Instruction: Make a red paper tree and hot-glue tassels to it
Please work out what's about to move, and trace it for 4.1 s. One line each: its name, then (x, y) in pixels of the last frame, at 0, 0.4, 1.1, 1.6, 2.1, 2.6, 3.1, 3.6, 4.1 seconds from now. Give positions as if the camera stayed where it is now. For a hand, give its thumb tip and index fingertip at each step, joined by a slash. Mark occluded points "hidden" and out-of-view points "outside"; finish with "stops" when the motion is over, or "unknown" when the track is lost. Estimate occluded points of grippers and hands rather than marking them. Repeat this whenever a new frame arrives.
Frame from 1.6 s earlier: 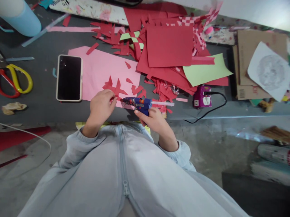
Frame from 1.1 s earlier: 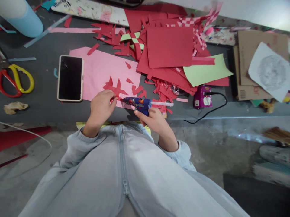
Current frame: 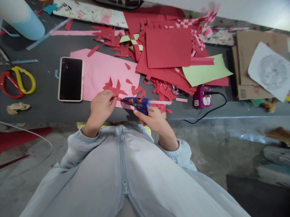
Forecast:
blue hot glue gun: (138, 104) (140, 104) (138, 104) (146, 104) (154, 100) (154, 100) (158, 99) stops
left hand: (115, 98)/(115, 100) (115, 98)/(115, 100) (116, 98)/(115, 100) (116, 99)/(116, 100) (115, 105)/(119, 101) (114, 108)/(121, 104) (102, 97)/(102, 92) (118, 96)/(105, 86) (114, 94)/(107, 82)
right hand: (133, 111)/(142, 121) (135, 111)/(145, 122) (134, 111)/(146, 120) (140, 111)/(150, 123) (145, 108)/(154, 124) (144, 107)/(153, 123) (149, 106)/(153, 119) (151, 108)/(153, 117) (152, 109)/(153, 118)

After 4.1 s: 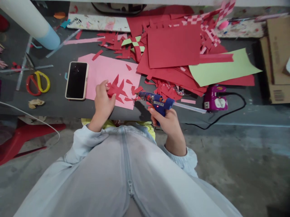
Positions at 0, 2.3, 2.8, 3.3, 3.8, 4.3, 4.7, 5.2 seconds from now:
blue hot glue gun: (157, 101) (151, 102) (145, 101) (146, 98) (147, 100) (149, 101) (143, 102) (142, 103)
red paper tree cutout: (115, 90) (112, 93) (111, 93) (106, 92) (110, 92) stops
left hand: (114, 94)/(107, 82) (112, 104)/(119, 99) (112, 105)/(116, 102) (130, 104)/(118, 113) (114, 98)/(112, 99) (118, 102)/(120, 98) (115, 101)/(118, 100) (115, 101)/(119, 97)
right hand: (149, 109)/(151, 118) (143, 110)/(148, 121) (139, 108)/(146, 123) (140, 105)/(144, 110) (140, 106)/(147, 119) (142, 107)/(145, 121) (136, 107)/(141, 124) (135, 109)/(141, 125)

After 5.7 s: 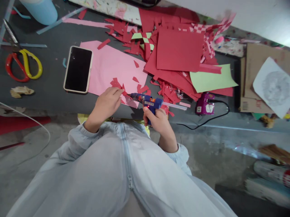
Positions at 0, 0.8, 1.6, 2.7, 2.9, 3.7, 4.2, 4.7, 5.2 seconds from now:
blue hot glue gun: (149, 102) (144, 101) (142, 99) (153, 101) (155, 102) (151, 95) (158, 96) (158, 98) (159, 99)
left hand: (120, 98)/(124, 91) (120, 98)/(124, 91) (120, 98)/(124, 91) (120, 98)/(124, 91) (120, 98)/(123, 92) (167, 145)/(142, 139) (167, 136)/(155, 142) (171, 136)/(156, 143) (165, 136)/(156, 143)
right hand: (142, 107)/(146, 123) (138, 106)/(146, 122) (136, 105)/(145, 118) unknown

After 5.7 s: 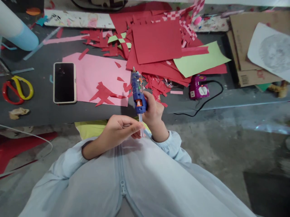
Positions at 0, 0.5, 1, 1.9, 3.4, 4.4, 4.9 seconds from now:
blue hot glue gun: (138, 92) (143, 96) (142, 99) (133, 101) (134, 101) (128, 101) (139, 101)
left hand: (149, 125)/(142, 135) (114, 101)/(113, 104) (114, 96)/(112, 97) (111, 93)/(111, 97) stops
right hand: (138, 103)/(138, 93) (137, 103)/(140, 101) (136, 107)/(142, 113) (128, 109)/(137, 115) (130, 109)/(139, 115) (125, 108)/(134, 111) (132, 109)/(141, 114)

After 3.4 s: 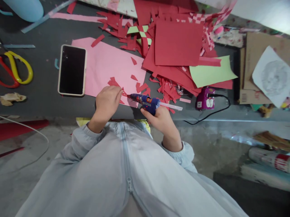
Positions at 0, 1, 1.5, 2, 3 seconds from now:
blue hot glue gun: (146, 102) (140, 102) (152, 103) (157, 101) (164, 99)
right hand: (141, 111)/(149, 117) (137, 109)/(145, 113) (144, 111)/(152, 117) (146, 109)/(150, 114) (153, 105)/(154, 114)

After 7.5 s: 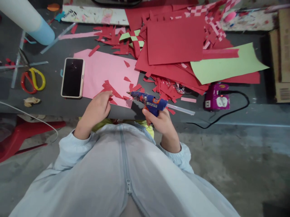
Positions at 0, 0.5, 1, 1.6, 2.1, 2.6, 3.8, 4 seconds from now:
blue hot glue gun: (151, 102) (151, 102) (150, 103) (149, 103) (132, 106) (130, 106) (127, 104) (128, 105)
left hand: (109, 102)/(114, 96) (109, 106)/(107, 106) (113, 104)/(112, 99) stops

